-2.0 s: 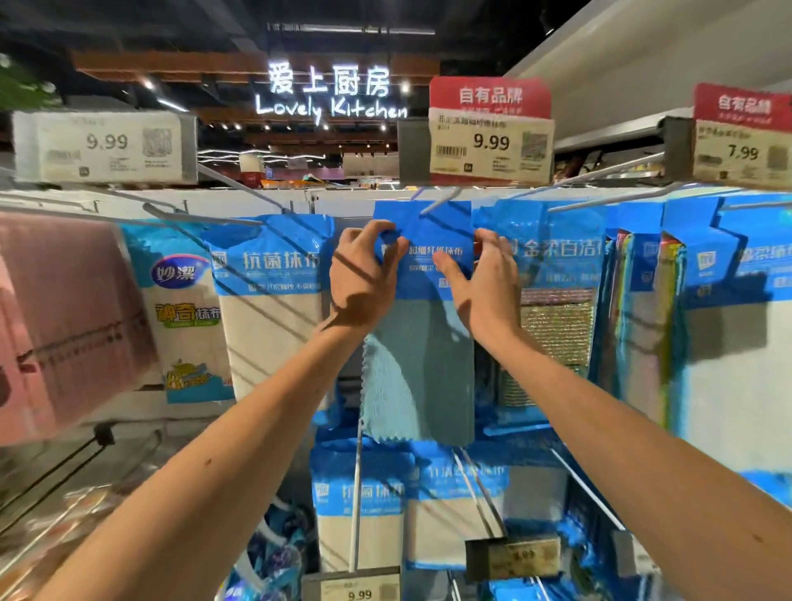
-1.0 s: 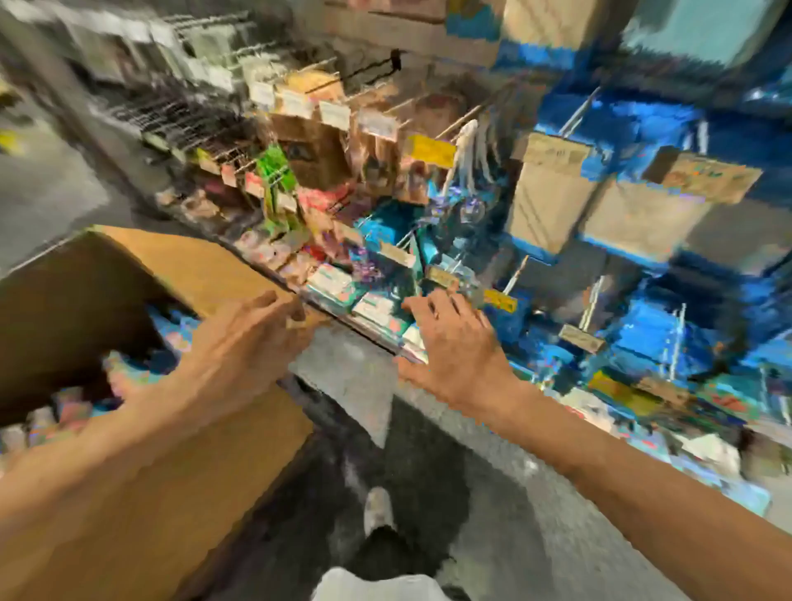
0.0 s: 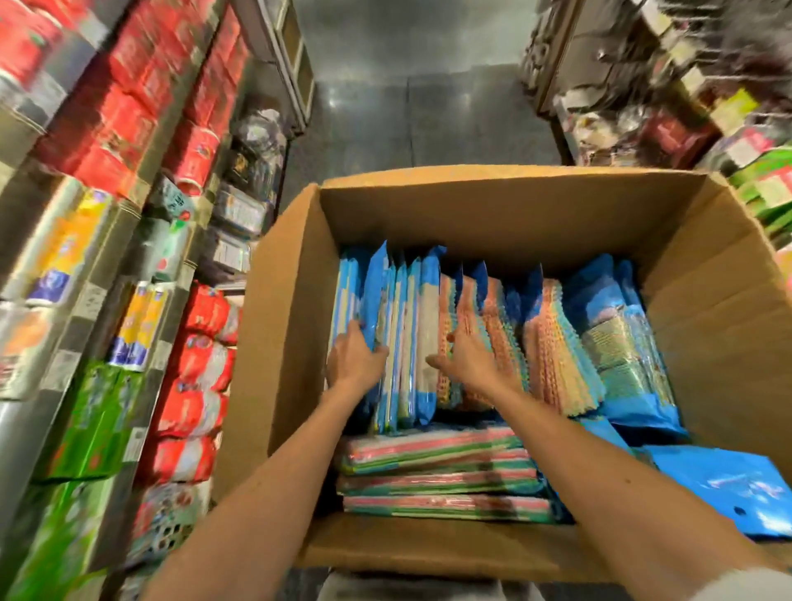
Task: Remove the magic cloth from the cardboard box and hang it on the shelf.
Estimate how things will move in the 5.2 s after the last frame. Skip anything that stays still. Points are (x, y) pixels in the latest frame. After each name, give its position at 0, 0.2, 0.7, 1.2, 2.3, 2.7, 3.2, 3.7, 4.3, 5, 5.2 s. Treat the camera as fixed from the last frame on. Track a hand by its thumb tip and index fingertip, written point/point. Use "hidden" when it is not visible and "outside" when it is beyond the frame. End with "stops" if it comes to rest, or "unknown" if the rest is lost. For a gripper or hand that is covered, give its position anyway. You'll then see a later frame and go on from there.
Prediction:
metallic scouring pad pack: (374, 304) (372, 306) (365, 313) (454, 308) hidden hidden hidden hidden hidden hidden hidden
white antibacterial cloth pack with blue ends: (428, 335) (427, 330) (439, 334) (561, 333) hidden hidden hidden hidden hidden hidden hidden
left hand: (382, 343)/(362, 326) (396, 349)/(360, 332) (378, 334)/(351, 319) (426, 311)/(429, 313) unknown
right hand: (428, 357)/(454, 337) (415, 355)/(438, 351) (443, 357)/(458, 353) (577, 346)/(575, 332) unknown

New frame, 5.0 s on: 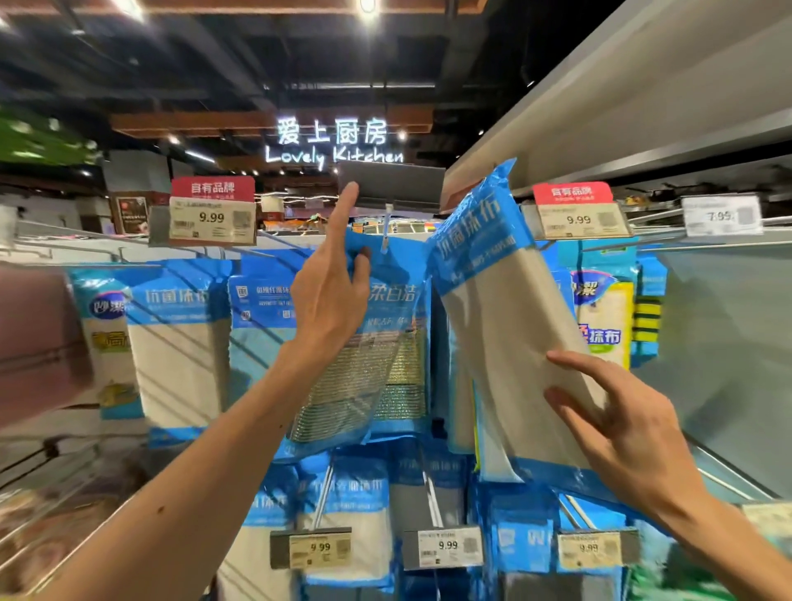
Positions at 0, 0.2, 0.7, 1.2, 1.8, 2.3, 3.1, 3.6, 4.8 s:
metallic scouring pad pack: (361, 353) (368, 352) (386, 351) stops
white antibacterial cloth pack with blue ends: (520, 341) (518, 335) (511, 334) (514, 411) outside outside outside (39, 406) (165, 347)
red-topped 7.99 price tag: (391, 186) (391, 206) (397, 209) (397, 209) (397, 209) (397, 209) hidden hidden hidden
left hand: (358, 253)/(341, 188) (391, 278)/(324, 207) (383, 299)/(363, 266) (462, 362)/(420, 357) (148, 596)/(163, 574) outside outside outside (155, 309)/(134, 292)
right hand: (548, 413)/(545, 367) (547, 408)/(544, 364) (541, 399)/(542, 360) (553, 465)/(556, 427) outside outside outside (29, 258)/(41, 267) (187, 325)/(205, 303)

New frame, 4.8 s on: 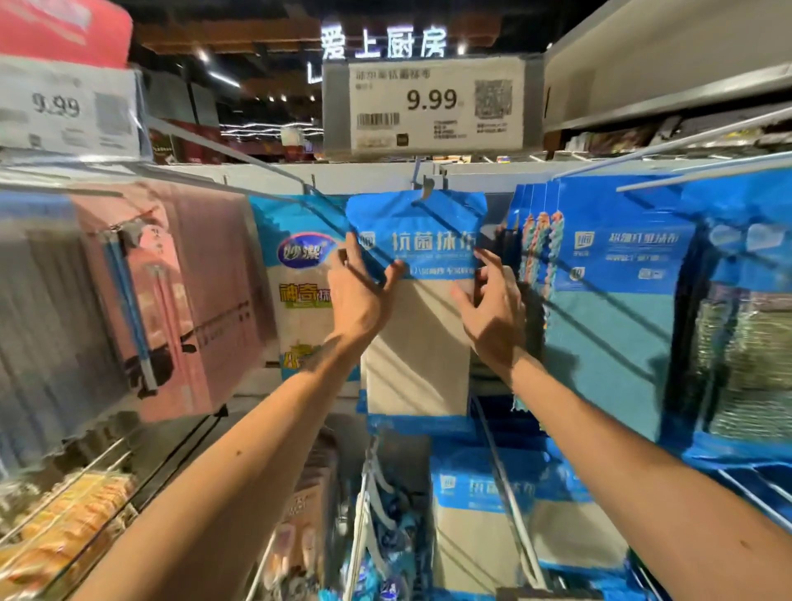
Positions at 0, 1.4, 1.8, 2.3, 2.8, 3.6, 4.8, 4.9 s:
white antibacterial cloth pack with blue ends: (417, 310) hidden hidden hidden hidden hidden (538, 351) (538, 351)

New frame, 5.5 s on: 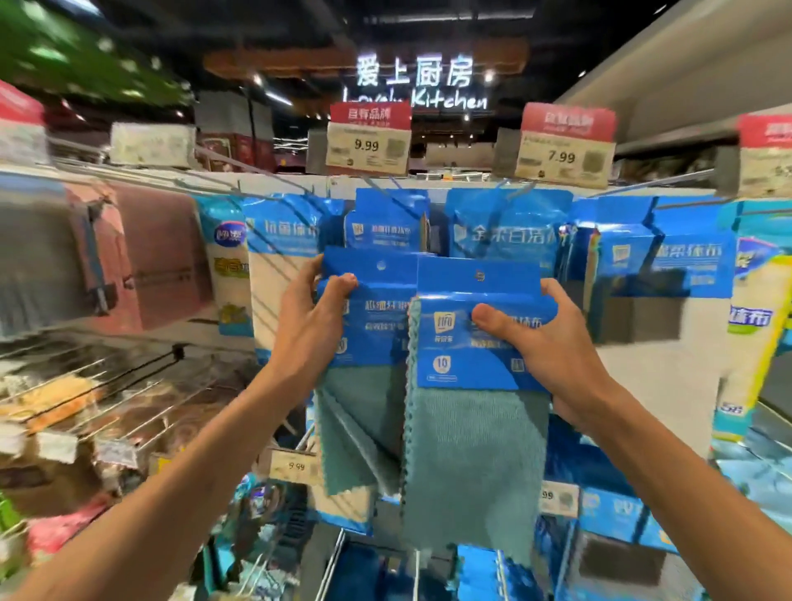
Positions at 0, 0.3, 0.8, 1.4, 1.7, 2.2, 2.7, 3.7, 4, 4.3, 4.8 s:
teal microfiber cloth pack with blue header: (476, 403) (449, 380) (436, 340) (389, 308) (389, 306) (409, 307) (381, 312) (322, 325) (322, 325) (322, 325) hidden
teal microfiber cloth pack with blue header: (361, 372) (267, 402) (258, 330) (249, 292) (245, 288) (269, 294) (336, 316) (400, 299) (395, 293) (382, 307) (382, 307)
red-topped yellowish 9.99 price tag: (369, 138) (369, 138) (369, 138) (358, 112) (358, 113) (368, 110) (373, 111) (381, 137) (381, 137) (381, 137) hidden
left hand: (348, 275)/(348, 262) (317, 257)/(321, 250) (313, 242)/(350, 196) (306, 192)/(332, 100) (303, 195)/(334, 104) (319, 186)/(339, 92) (332, 181)/(331, 97) (359, 210)/(355, 209) (364, 217)/(359, 209) (323, 280)/(321, 276) outside
right hand: (478, 316)/(497, 290) (431, 287)/(456, 257) (391, 266)/(435, 231) (338, 214)/(387, 180) (340, 209)/(387, 181) (369, 219)/(415, 194) (346, 235)/(363, 218) (384, 217)/(424, 203) (390, 224)/(428, 208) (390, 301)/(412, 292) outside

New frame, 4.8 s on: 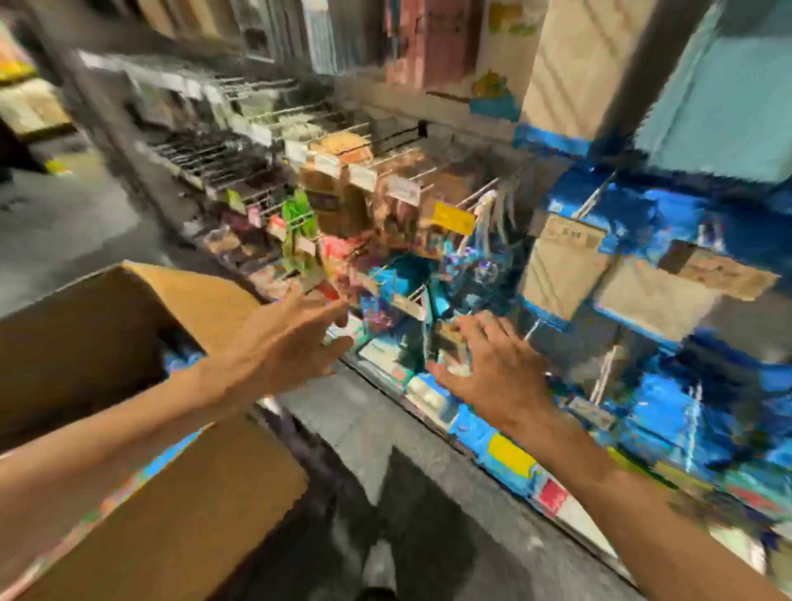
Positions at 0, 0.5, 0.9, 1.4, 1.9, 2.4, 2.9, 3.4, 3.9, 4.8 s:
magic cloth pack, turquoise and white: hidden outside outside outside outside outside outside (97, 415) (389, 142) (487, 63)
magic cloth pack, turquoise and white: hidden outside outside outside outside outside outside (13, 466) (289, 170) (338, 52)
left hand: (356, 337)/(341, 329) outside outside outside outside outside outside outside/(7, 368) (259, 20)/(267, 40) outside
right hand: (429, 363)/(453, 339) (53, 499)/(76, 463) outside/(16, 500) outside outside outside outside (42, 294)/(96, 280) (367, 40)/(394, 35) outside

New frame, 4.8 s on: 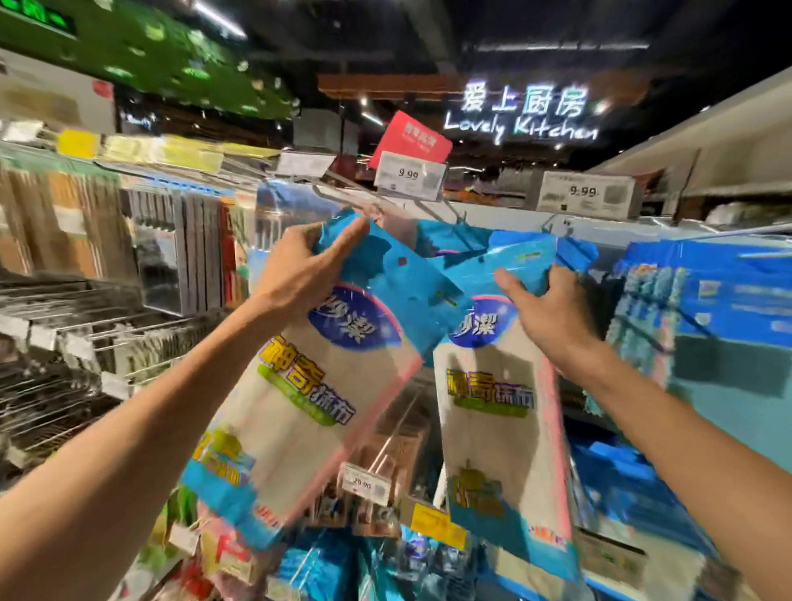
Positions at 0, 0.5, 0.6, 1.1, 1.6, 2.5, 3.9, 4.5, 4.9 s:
magic cloth pack, turquoise and white: (501, 397) (468, 358) (466, 351) (448, 332) (439, 331) (479, 341) hidden hidden hidden
magic cloth pack, turquoise and white: (322, 378) (330, 345) (339, 333) (348, 299) (358, 292) (417, 313) (443, 291) (461, 305) hidden
red-topped white 9.99 price tag: (411, 157) (411, 157) (412, 160) (415, 148) (416, 145) (414, 145) (402, 175) (402, 175) hidden
left hand: (367, 226)/(363, 246) (406, 236)/(403, 197) (407, 227)/(403, 182) (390, 200)/(396, 132) (400, 191)/(399, 125) (379, 189)/(386, 130) (428, 270)/(420, 246) (354, 369)/(342, 367) unknown
right hand: (499, 269)/(507, 280) (456, 240)/(459, 244) (458, 236)/(461, 235) (436, 200)/(439, 211) (443, 220)/(454, 228) (451, 204)/(444, 208) (449, 291)/(470, 263) (391, 387)/(401, 367) outside

